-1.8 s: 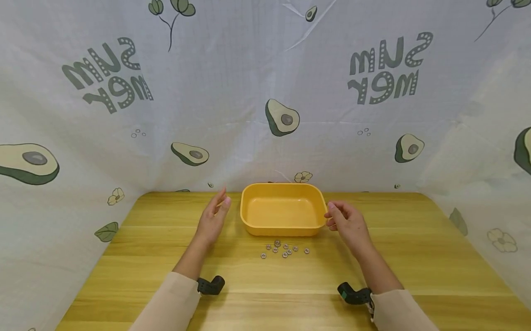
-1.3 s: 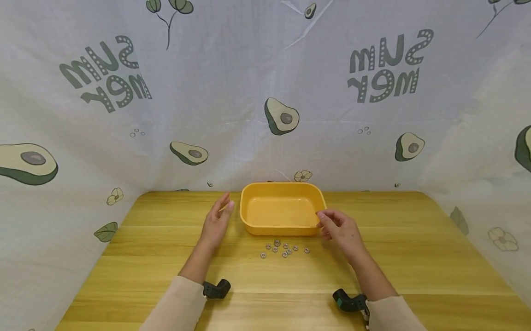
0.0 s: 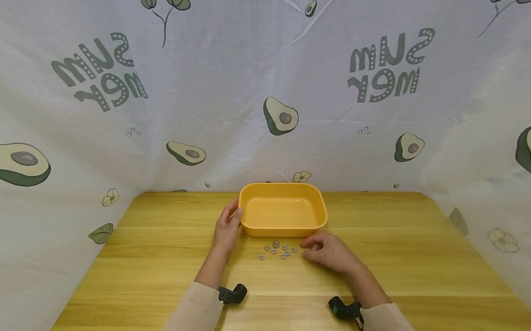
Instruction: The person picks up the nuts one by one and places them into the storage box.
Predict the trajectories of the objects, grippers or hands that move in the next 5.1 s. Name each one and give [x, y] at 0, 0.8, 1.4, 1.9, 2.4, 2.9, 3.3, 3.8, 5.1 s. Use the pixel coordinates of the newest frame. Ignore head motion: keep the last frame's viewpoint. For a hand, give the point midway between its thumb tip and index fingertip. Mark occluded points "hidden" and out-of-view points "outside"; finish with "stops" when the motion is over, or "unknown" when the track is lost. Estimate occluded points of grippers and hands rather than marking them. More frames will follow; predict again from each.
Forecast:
small silver hex nut: hidden [306, 251] [304, 249] [301, 246] [292, 232] [286, 210] [282, 202] [277, 201] [277, 209]
right hand: [311, 252] [315, 255] [313, 254] [309, 250] [301, 237] [296, 214] [291, 206] stops

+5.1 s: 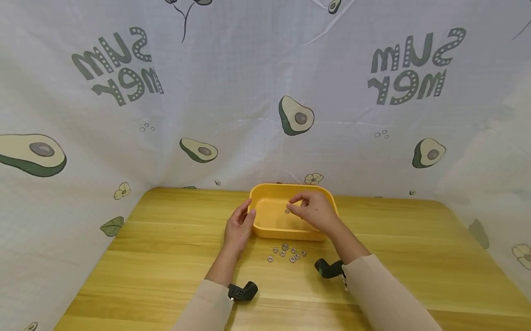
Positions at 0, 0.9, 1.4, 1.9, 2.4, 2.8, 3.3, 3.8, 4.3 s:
small silver hex nut: [304, 253] [304, 253] [304, 253] [304, 254] [305, 254] [305, 254] [303, 252] [302, 243] [301, 228]
right hand: [298, 208] [313, 244] [312, 256] [312, 260] [314, 261] [313, 260] [312, 257] [312, 250] [312, 235]

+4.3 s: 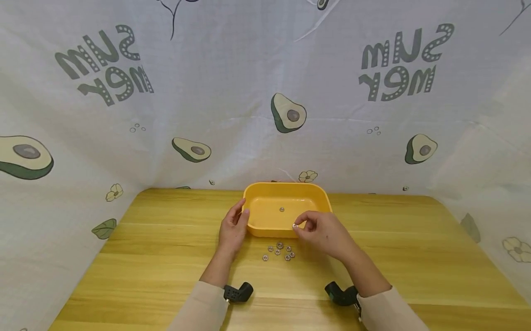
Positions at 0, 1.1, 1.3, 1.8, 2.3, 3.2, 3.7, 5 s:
small silver hex nut: [295, 226] [286, 202] [286, 202] [285, 203] [288, 211] stops
right hand: [306, 232] [296, 203] [296, 203] [296, 204] [295, 198] [292, 222] [295, 243] [301, 259]

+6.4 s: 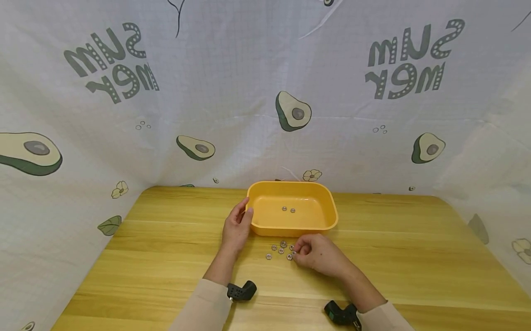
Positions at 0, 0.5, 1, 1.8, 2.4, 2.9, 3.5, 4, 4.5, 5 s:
small silver hex nut: [295, 253] [293, 245] [296, 224] [289, 199] [289, 202] [290, 207] stops
right hand: [304, 259] [303, 251] [307, 230] [298, 201] [299, 203] [300, 199] [295, 207] [293, 227] [295, 248] [298, 258]

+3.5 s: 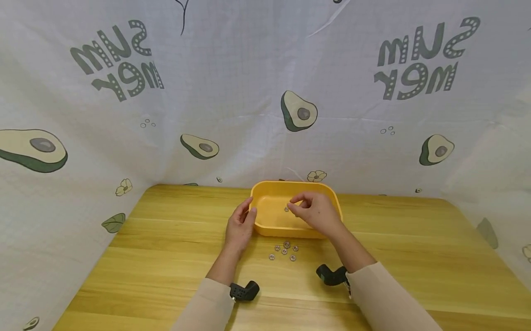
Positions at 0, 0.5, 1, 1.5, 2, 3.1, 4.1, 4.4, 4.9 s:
small silver hex nut: [293, 258] [293, 258] [293, 258] [293, 258] [293, 257] [293, 259] [292, 248] [292, 242] [294, 221]
right hand: [299, 208] [297, 229] [299, 250] [302, 260] [302, 263] [302, 264] [301, 253] [302, 247] [304, 228]

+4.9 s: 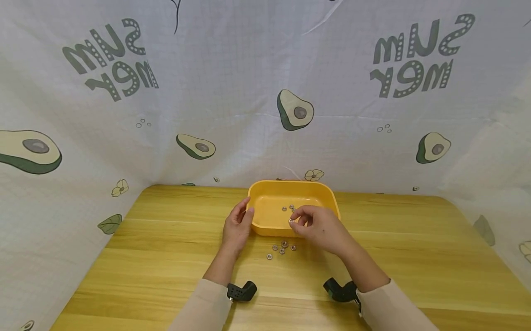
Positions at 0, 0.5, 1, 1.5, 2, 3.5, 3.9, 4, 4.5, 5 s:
small silver hex nut: [291, 221] [284, 205] [277, 203] [276, 204] [277, 211] stops
right hand: [302, 227] [293, 210] [286, 205] [285, 207] [288, 204] [299, 251] [301, 253] [302, 255] [302, 258] [298, 258]

